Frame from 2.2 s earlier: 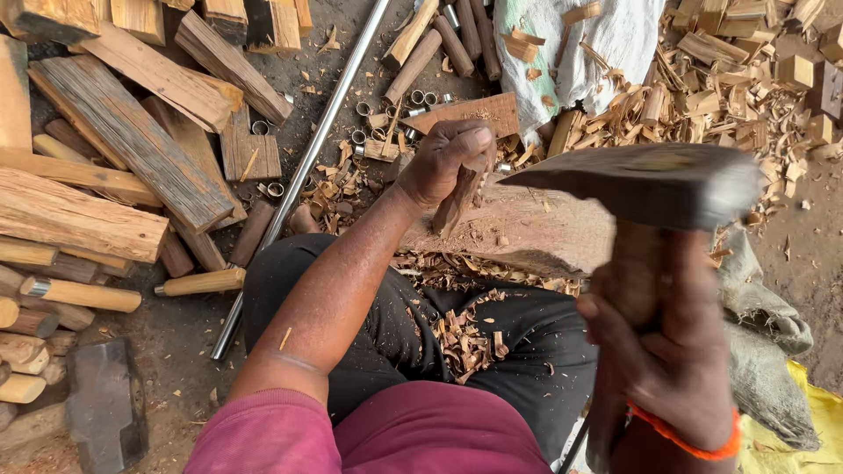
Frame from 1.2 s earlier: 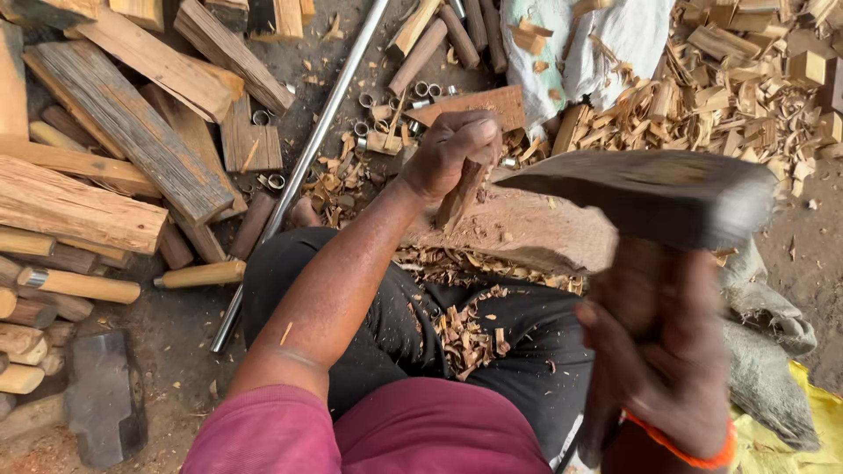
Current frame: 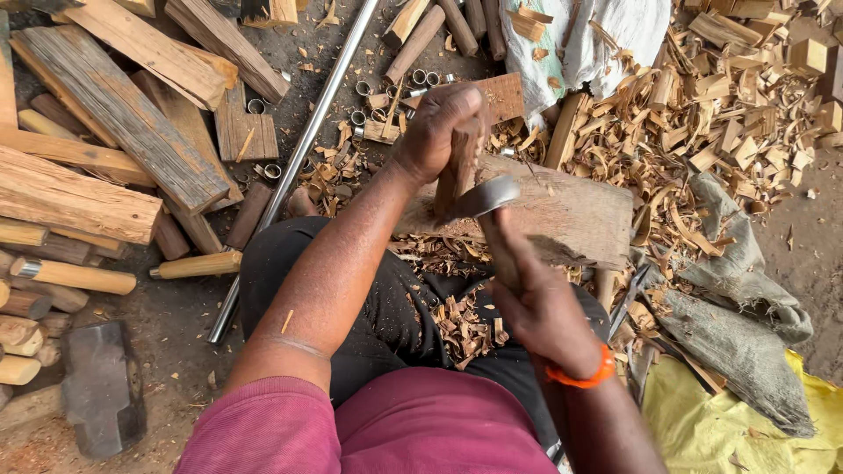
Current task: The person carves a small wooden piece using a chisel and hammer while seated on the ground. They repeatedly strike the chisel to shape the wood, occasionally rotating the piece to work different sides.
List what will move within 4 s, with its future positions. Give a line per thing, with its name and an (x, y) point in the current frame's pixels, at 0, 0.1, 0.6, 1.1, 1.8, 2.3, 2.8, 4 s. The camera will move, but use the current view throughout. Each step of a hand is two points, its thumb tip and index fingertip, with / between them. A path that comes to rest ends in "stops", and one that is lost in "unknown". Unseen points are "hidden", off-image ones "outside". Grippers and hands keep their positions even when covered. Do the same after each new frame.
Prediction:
steel adze with wooden handle: (486, 208) (501, 212) (535, 193) (521, 196) (598, 193) (545, 217) (513, 204) (622, 220)
left hand: (474, 97)/(478, 130) (474, 98)/(478, 128) (467, 98)/(472, 128) (467, 99)/(472, 130) (466, 120)/(465, 139) (477, 124)/(475, 148) (472, 122)/(474, 146) (468, 109)/(466, 135)
right hand: (499, 282)/(521, 197) (506, 281)/(532, 201) (524, 281)/(562, 195) (520, 276)/(557, 191) (551, 286)/(612, 191) (536, 298)/(569, 216) (516, 287)/(541, 212) (554, 297)/(596, 213)

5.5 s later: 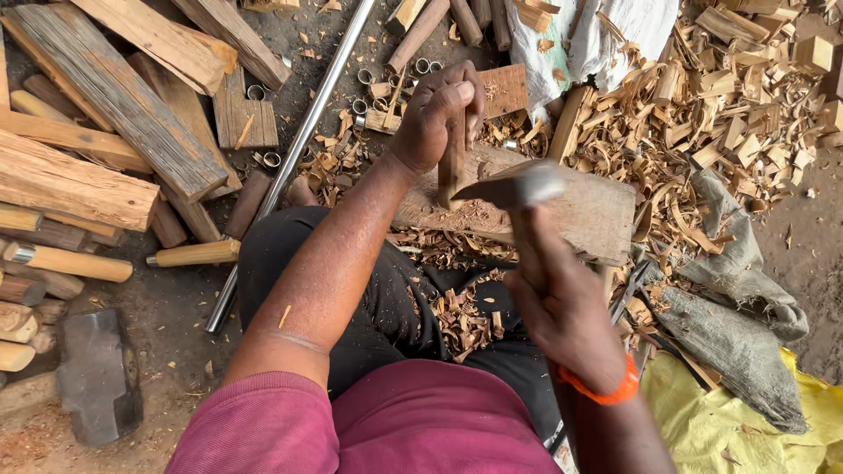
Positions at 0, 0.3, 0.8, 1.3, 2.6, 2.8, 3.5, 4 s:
steel adze with wooden handle: (519, 199) (623, 198) (629, 201) (583, 212) (583, 192) (620, 209) (519, 178) (563, 165)
small brown wooden stick being carved: (453, 150) (469, 166) (468, 165) (467, 164) (451, 158) (458, 159) (465, 156) (467, 160)
left hand: (470, 93)/(473, 115) (504, 109)/(479, 129) (498, 109)/(477, 128) (496, 102)/(478, 122) (468, 102)/(469, 128) (475, 109)/(474, 135) (486, 108)/(487, 130) (498, 119)/(491, 138)
right hand: (520, 278)/(550, 196) (569, 289)/(634, 203) (565, 286)/(628, 192) (543, 296)/(588, 214) (548, 290)/(602, 206) (553, 292)/(622, 201) (525, 271)/(564, 181) (565, 269)/(632, 167)

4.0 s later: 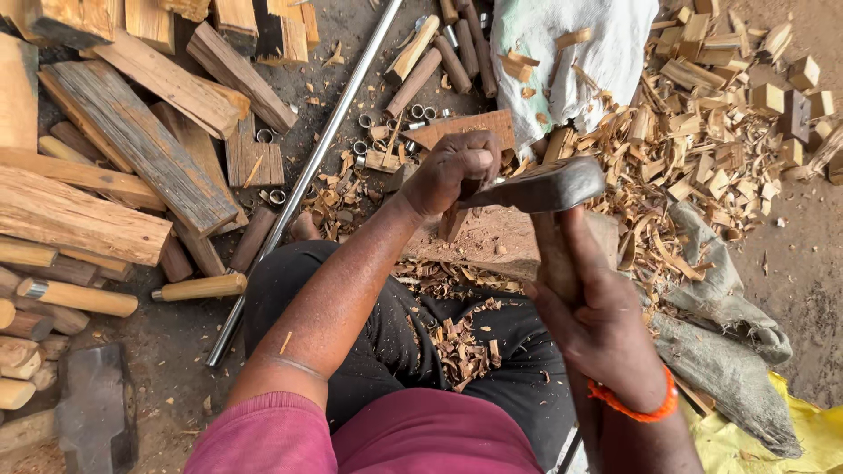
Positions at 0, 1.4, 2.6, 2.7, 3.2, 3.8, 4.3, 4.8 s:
steel adze with wooden handle: (548, 201) (547, 206) (624, 225) (681, 239) (662, 241) (510, 236) (485, 235) (485, 242)
left hand: (488, 161)/(482, 177) (494, 158)/(487, 178) (487, 145)/(481, 165) (483, 145)/(480, 167) (478, 140)/(477, 160) (474, 134)/(476, 154) (469, 132)/(470, 155) (480, 136)/(472, 154)
right hand: (555, 295)/(608, 202) (541, 294)/(580, 206) (580, 318)/(638, 241) (591, 314)/(663, 232) (568, 314)/(632, 242) (514, 303)/(530, 229) (496, 307)/(514, 234) (495, 309)/(511, 241)

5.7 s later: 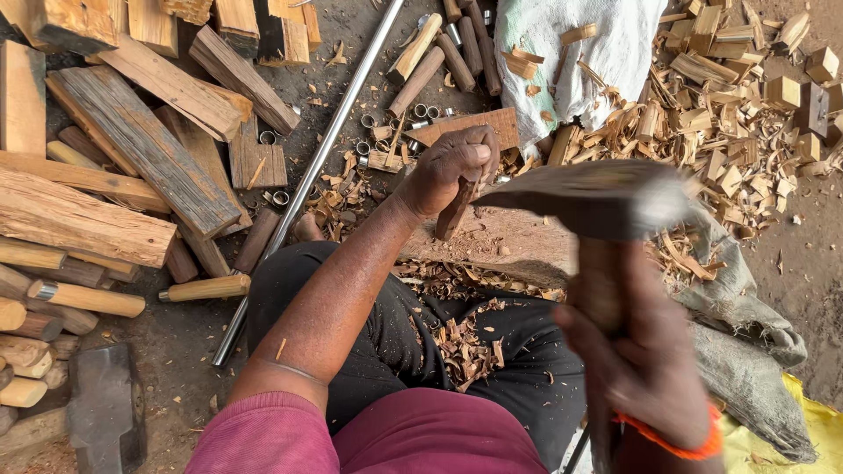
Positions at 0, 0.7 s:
steel adze with wooden handle: (603, 221) (542, 201)
right hand: (563, 314)/(612, 220) (533, 295)/(572, 199)

